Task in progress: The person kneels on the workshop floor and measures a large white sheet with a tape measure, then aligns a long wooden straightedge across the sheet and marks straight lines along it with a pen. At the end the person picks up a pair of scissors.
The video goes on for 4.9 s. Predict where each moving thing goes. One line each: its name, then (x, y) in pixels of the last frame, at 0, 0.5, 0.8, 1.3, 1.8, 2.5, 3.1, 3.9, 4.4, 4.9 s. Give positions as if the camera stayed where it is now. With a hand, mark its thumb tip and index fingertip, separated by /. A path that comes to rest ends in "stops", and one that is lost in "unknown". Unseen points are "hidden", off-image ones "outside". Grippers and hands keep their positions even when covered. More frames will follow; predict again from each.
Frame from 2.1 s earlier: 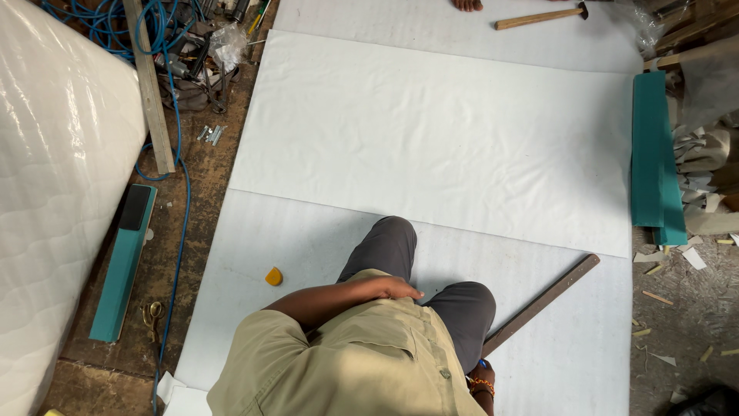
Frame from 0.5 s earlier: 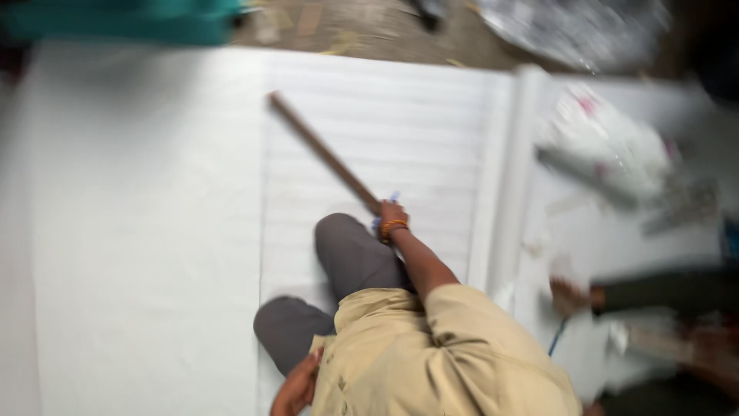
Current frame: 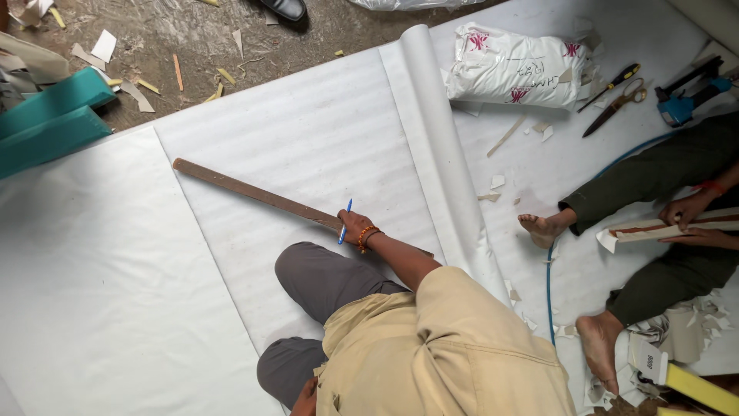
long wooden straightedge: (300, 210) (272, 210) (245, 221) (105, 232) (94, 228) (97, 241) (137, 231) (104, 234) stops
blue ballpoint pen: (345, 222) (349, 223) (313, 217) (167, 209) (164, 201) (239, 183) stops
left hand: (331, 366)/(332, 361) (308, 341)/(303, 342) (247, 300)/(244, 297) (144, 255)/(130, 255) (160, 235)/(139, 247) (179, 245)/(162, 256) (112, 236)/(79, 255) (76, 229)/(31, 255) (79, 230)/(36, 256) (82, 230)/(38, 256)
right hand: (332, 231)/(335, 213) (334, 234)/(333, 217) (301, 233)/(296, 211) (158, 225)/(148, 213) (161, 216)/(142, 200) (238, 197)/(222, 182) (236, 196)/(224, 179) (236, 201)/(222, 180) (238, 201)/(226, 181) (239, 199)/(227, 182)

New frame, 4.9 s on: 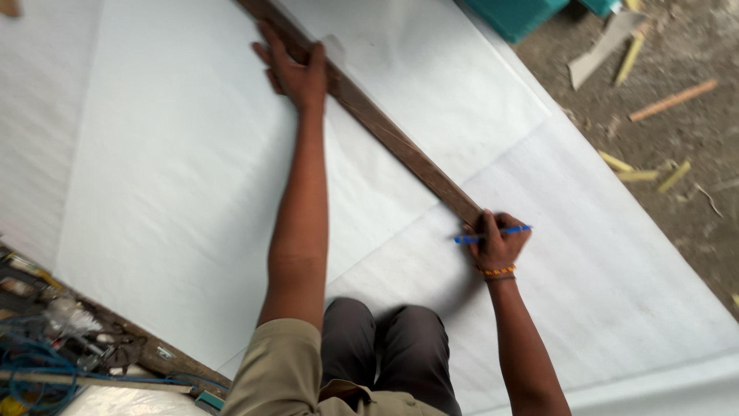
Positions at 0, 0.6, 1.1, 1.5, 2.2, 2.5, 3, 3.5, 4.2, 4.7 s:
long wooden straightedge: (339, 89) (345, 92) (347, 93) (336, 83) (294, 31) (288, 25) (282, 14) (309, 49) (338, 83) (341, 82)
blue ballpoint pen: (493, 233) (495, 237) (497, 237) (495, 235) outside outside outside (306, 11) (461, 186) (496, 215)
left hand: (321, 32)/(252, 5) (317, 29)/outside (318, 39)/(255, 4) (343, 71)/outside (350, 63)/outside (312, 57)/outside (334, 58)/outside (360, 63)/(281, 5) (351, 87)/(273, 29) (344, 76)/(305, 30)
right hand: (464, 223)/(485, 207) (461, 224)/(489, 211) (463, 222)/(489, 212) (466, 221)/(490, 208) outside outside outside (307, 26)/(305, 13) (457, 193)/(452, 178) (470, 216)/(481, 204)

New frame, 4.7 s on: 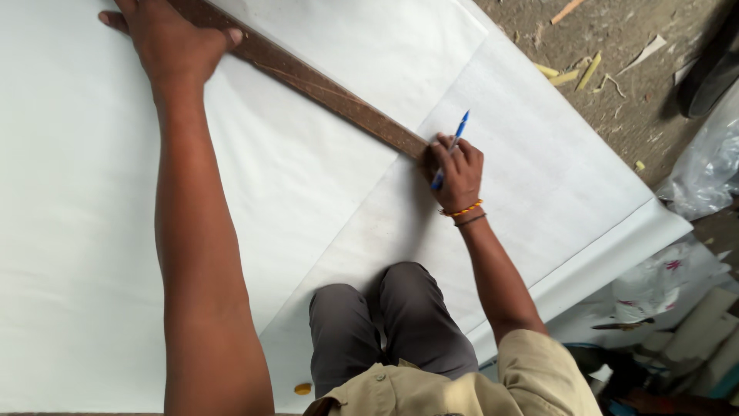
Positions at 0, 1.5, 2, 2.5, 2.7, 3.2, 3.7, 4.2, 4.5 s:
long wooden straightedge: (240, 42) (186, 141) (214, 149) (198, 138) (183, 135) (111, 106) (102, 95) (158, 118) (188, 124)
blue ballpoint pen: (450, 150) (377, 212) (383, 213) (382, 212) (379, 206) outside outside (126, 86) (327, 188)
left hand: (239, 34)/outside (146, 88)/(44, 75) unknown
right hand: (425, 159)/(434, 144) (354, 221)/(359, 214) (358, 221)/(365, 216) (364, 222)/(365, 211) (368, 213)/(359, 199) outside outside (145, 101)/(125, 81) (331, 194)/(319, 179)

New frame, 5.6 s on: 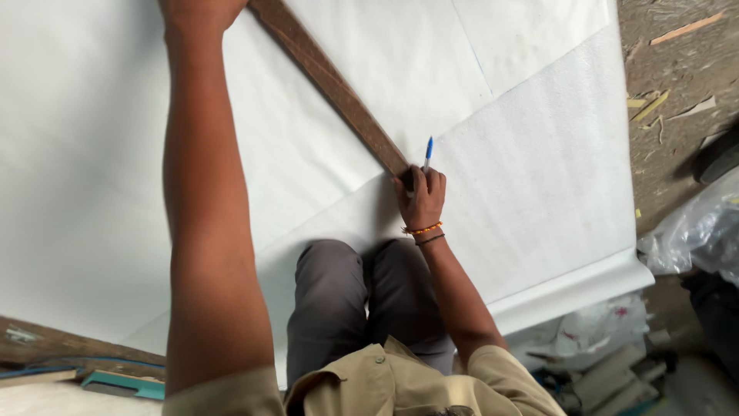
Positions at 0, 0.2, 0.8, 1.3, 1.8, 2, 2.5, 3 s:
long wooden straightedge: (277, 21) (296, 46) (205, 114) (180, 105) (207, 119) (217, 124) (224, 122) (200, 104)
blue ballpoint pen: (426, 163) (423, 163) (352, 218) (323, 204) (336, 206) (340, 207) (348, 202) (346, 202)
right hand: (395, 178)/(412, 163) (396, 183)/(407, 170) (330, 242)/(340, 229) (295, 225)/(308, 213) (311, 228)/(319, 213) (314, 228)/(325, 213) (319, 222)/(332, 206) (317, 219)/(328, 205)

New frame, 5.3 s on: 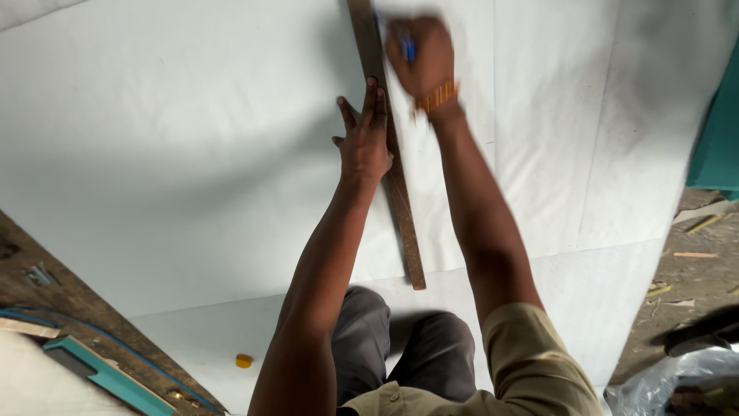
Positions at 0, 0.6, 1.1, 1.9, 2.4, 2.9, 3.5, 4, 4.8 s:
long wooden straightedge: (381, 106) (392, 148) (391, 174) (389, 221) (305, 200) (299, 177) (305, 185) (317, 202) (311, 195)
blue ballpoint pen: hidden (427, 218) (438, 287) (423, 304) (376, 305) (357, 283) (361, 287) (370, 290) (367, 295)
left hand: (388, 143)/(382, 78) (391, 154)/(382, 99) unknown

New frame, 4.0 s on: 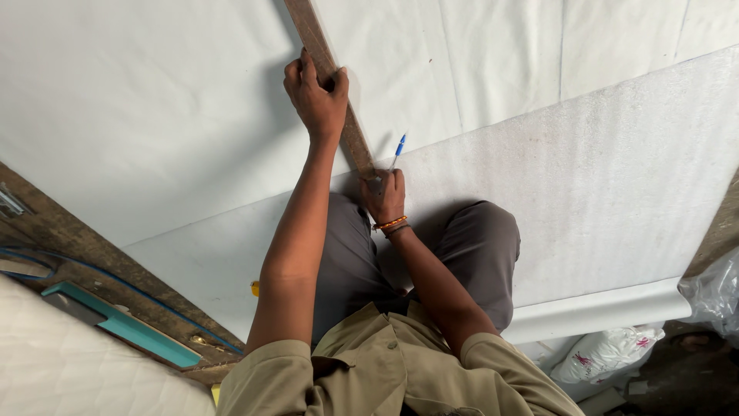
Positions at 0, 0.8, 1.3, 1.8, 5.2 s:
long wooden straightedge: (312, 32) (301, 7) outside outside outside
blue ballpoint pen: (395, 158) (393, 157) (392, 155) (393, 154) outside
left hand: (347, 64)/(302, 38) (348, 57)/(302, 28) (348, 57)/(303, 29) (346, 58)/(303, 29) (316, 20)/outside
right hand: (359, 171)/(376, 160) (359, 160)/(373, 151) (357, 163)/(374, 152) (356, 164)/(376, 153) outside

